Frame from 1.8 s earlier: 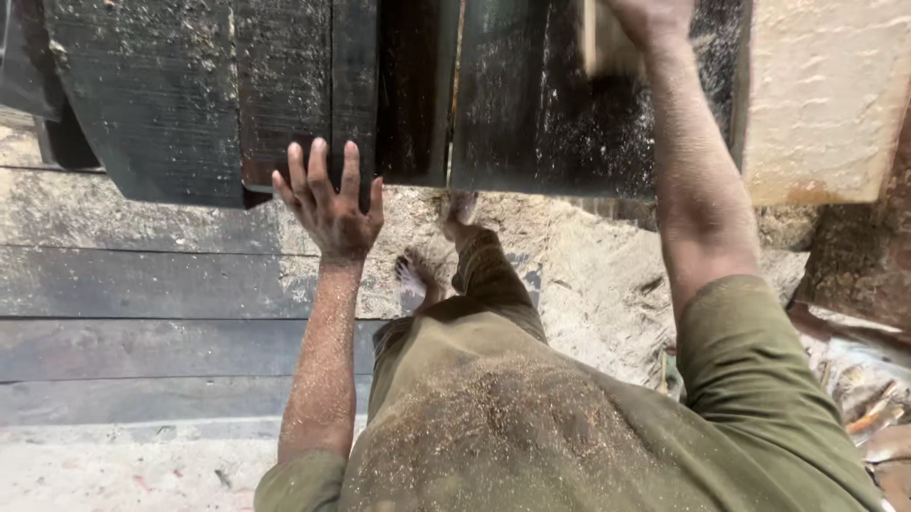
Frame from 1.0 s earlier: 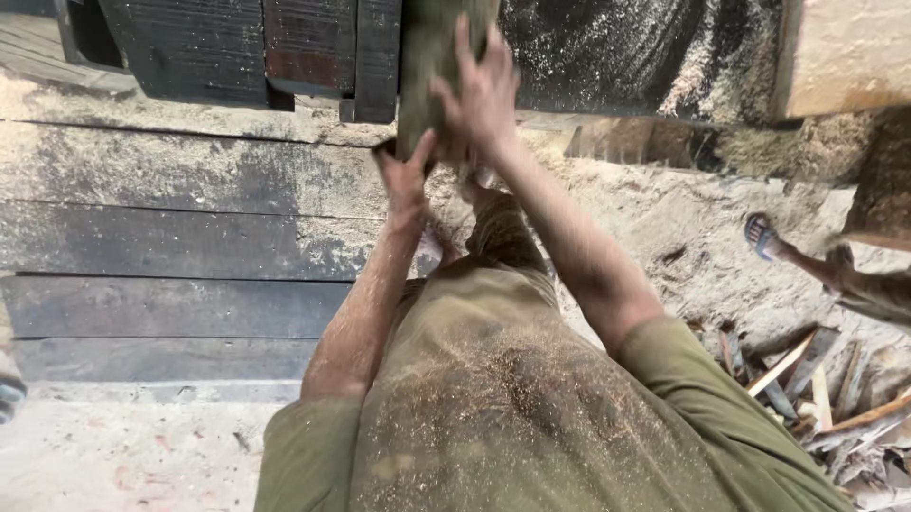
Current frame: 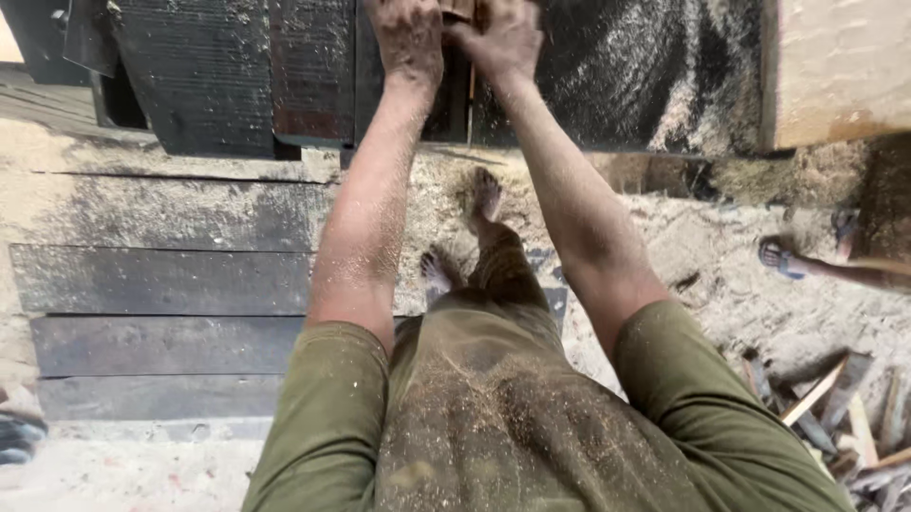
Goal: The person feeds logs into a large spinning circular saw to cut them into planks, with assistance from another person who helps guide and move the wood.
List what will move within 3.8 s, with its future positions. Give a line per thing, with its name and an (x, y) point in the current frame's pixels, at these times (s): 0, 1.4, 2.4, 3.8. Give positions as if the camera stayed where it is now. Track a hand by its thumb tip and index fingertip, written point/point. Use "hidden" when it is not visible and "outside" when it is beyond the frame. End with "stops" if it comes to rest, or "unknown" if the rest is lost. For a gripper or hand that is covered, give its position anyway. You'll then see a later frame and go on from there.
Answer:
split log with pale bark: (843, 71) (723, 52) (560, 235) (574, 166)
left hand: (413, 10)/outside (813, 209)/(795, 112) (500, 314)/(500, 296) (526, 227)/(493, 199)
right hand: (454, 34)/outside (804, 104)/(742, 110) (569, 325)/(632, 252) (584, 247)/(631, 186)

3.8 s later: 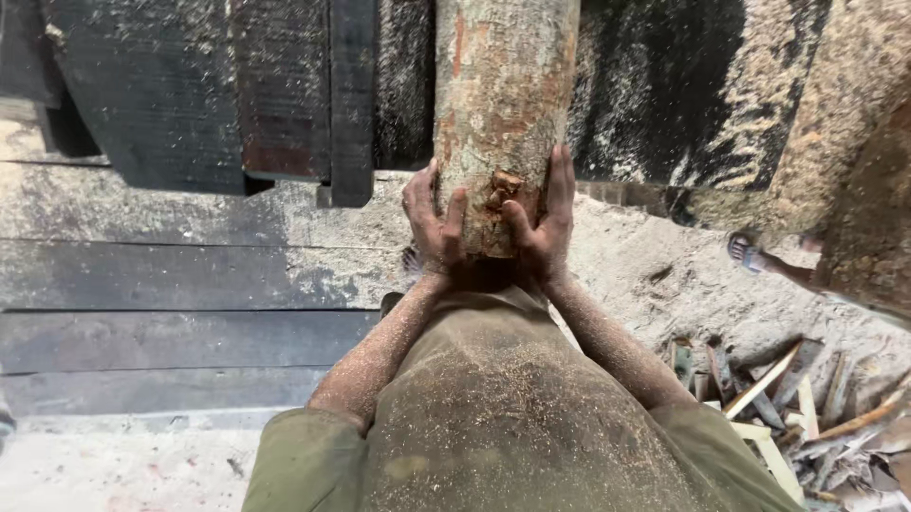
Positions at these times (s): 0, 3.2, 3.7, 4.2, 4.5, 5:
split log with pale bark: (503, 121) hidden hidden hidden hidden outside
left hand: (460, 187)/(431, 160) (389, 137)/(367, 90) (387, 152)/(368, 107) (382, 152)/(364, 108) (376, 151)/(357, 110) (374, 133)/(351, 94)

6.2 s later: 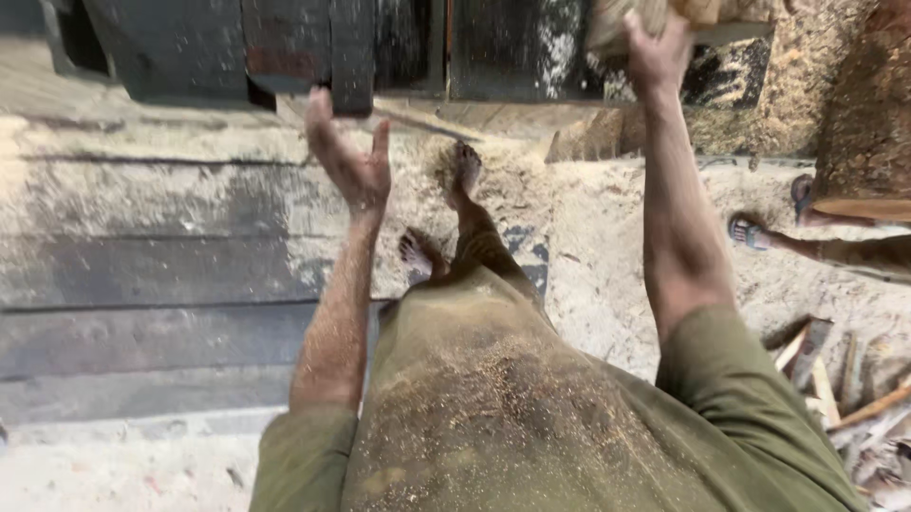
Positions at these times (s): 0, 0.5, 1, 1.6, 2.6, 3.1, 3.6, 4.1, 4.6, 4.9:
split log with pale bark: (729, 17) (729, 17) (729, 17) (729, 17) (729, 17) (729, 17) (729, 17) (729, 17) (729, 17) (711, 39)
long bark-edged plank: (623, 26) (582, 74) (580, 115) (457, 142) (428, 32) (429, 3) hidden hidden hidden hidden
dark wooden guide bar: (353, 54) (381, 86) (367, 83) (367, 83) (367, 83) (367, 83) (355, 77) (351, 94) (351, 60) (351, 60)
left hand: (381, 115)/(318, 92) (345, 150)/(375, 140) (402, 164)/(432, 163) (458, 266)/(450, 243) (396, 72)/(401, 45) (421, 163)/(399, 139) (359, 120)/(367, 123) (380, 187)/(330, 182) (415, 245)/(379, 226) (487, 228)/(467, 201)
right hand: (622, 23)/(634, 27) (425, 117)/(448, 72) (521, 25)/outside (447, 221)/(484, 170) (435, 91)/(444, 30) (450, 207)/(459, 154) (472, 202)/(486, 155) (360, 102)/(388, 50) (594, 8)/outside (695, 29)/outside

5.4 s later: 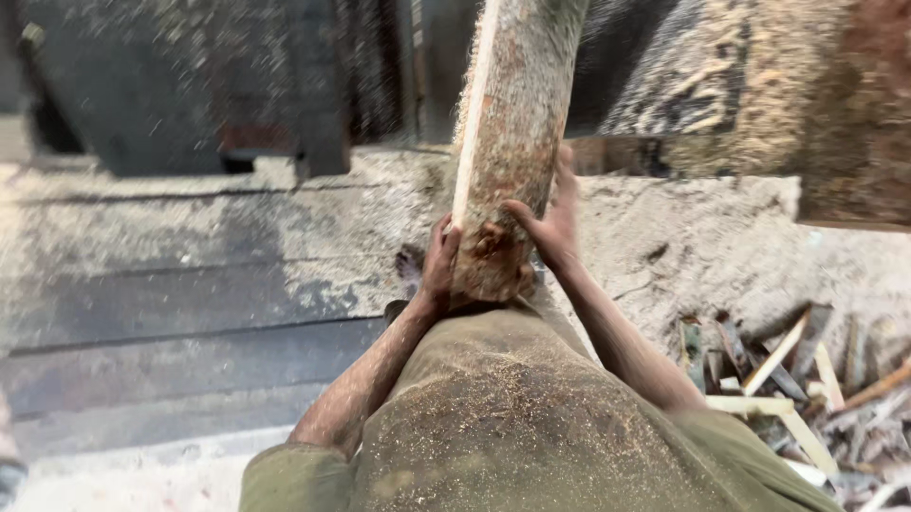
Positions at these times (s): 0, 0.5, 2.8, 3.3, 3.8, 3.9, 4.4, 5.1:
split log with pale bark: (512, 142) (400, 148) outside hidden hidden hidden hidden hidden
dark wooden guide bar: (320, 85) (320, 85) (320, 85) (320, 85) (320, 85) (320, 85) (320, 85) (311, 34)
left hand: (458, 226)/(458, 213) (380, 239)/(362, 218) outside unknown
right hand: (496, 210)/(565, 146) (392, 175)/(455, 110) (472, 60)/(497, 21) (484, 65)/(505, 26) (490, 99)/(515, 46) (503, 159)/(528, 110) (520, 317)/(532, 307) (377, 176)/(354, 122)

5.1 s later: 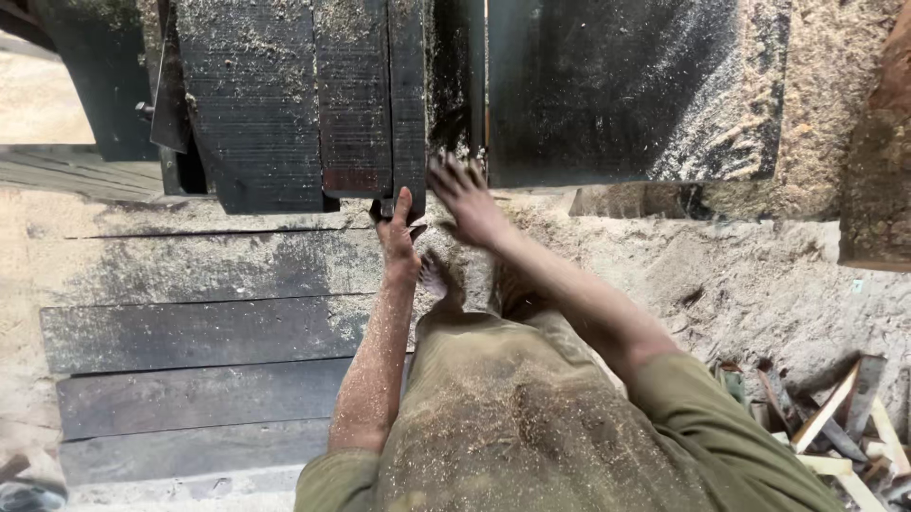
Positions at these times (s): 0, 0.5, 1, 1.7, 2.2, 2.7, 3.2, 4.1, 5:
dark wooden guide bar: (408, 107) (426, 154) (396, 106) stops
bark-covered wood slab: hidden hidden hidden (572, 138) (466, 138) (477, 87) outside stops
left hand: (407, 194)/(385, 194) (400, 271)/(431, 262) (387, 236)/(404, 242) (504, 263)/(500, 257) (458, 215)/(433, 211) (448, 150)/(447, 132) (455, 159)/(451, 119) (533, 254)/(526, 230) outside
right hand: (446, 223)/(430, 176) (442, 207)/(455, 165) (459, 197)/(447, 160) (498, 209)/(550, 168) (448, 139)/(463, 76) (472, 156)/(483, 114) (621, 119)/(662, 91) (891, 335)/(886, 339) outside

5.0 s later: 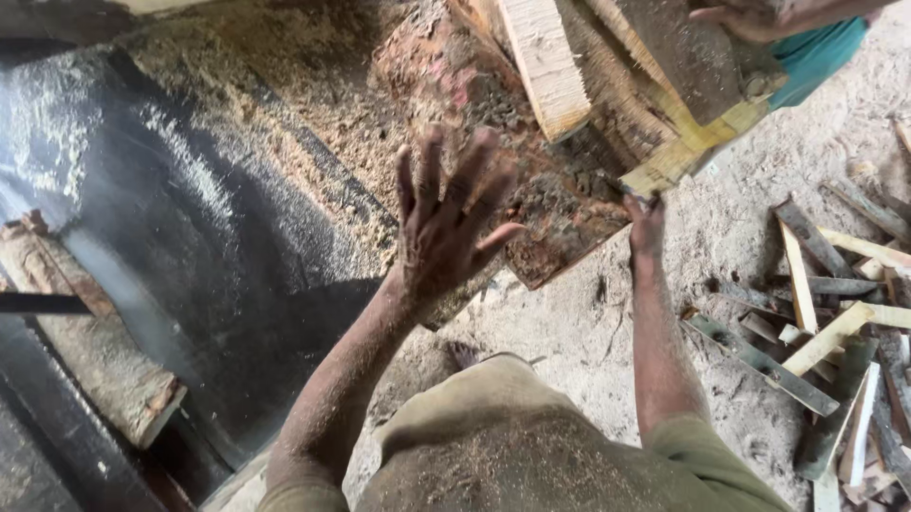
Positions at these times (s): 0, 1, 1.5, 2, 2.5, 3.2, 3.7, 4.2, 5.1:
dark wooden guide bar: (64, 420) (64, 420) (64, 420) (64, 420) (64, 420) (64, 420) (64, 420) (64, 420) outside
thick reddish log with mossy bark: (505, 156) (490, 176) (517, 174) (427, 219) (360, 278) (326, 283) (330, 277) (366, 248) (369, 250)
left hand: (520, 231)/(481, 154) (391, 402)/(374, 386) (411, 440)/(396, 423) (449, 325)/(397, 289) (380, 373)/(332, 355) (303, 385)/(277, 365) (362, 365)/(315, 365) (303, 501)/(316, 505) (289, 476)/(299, 473)
right hand: (627, 190)/(664, 180) (520, 137)/(532, 117) (514, 109)/(521, 116) (385, 245)/(369, 180) (355, 324)/(323, 275) (341, 305)/(348, 234) (365, 290)/(348, 227) (381, 240)/(369, 196) (354, 230)/(356, 172)

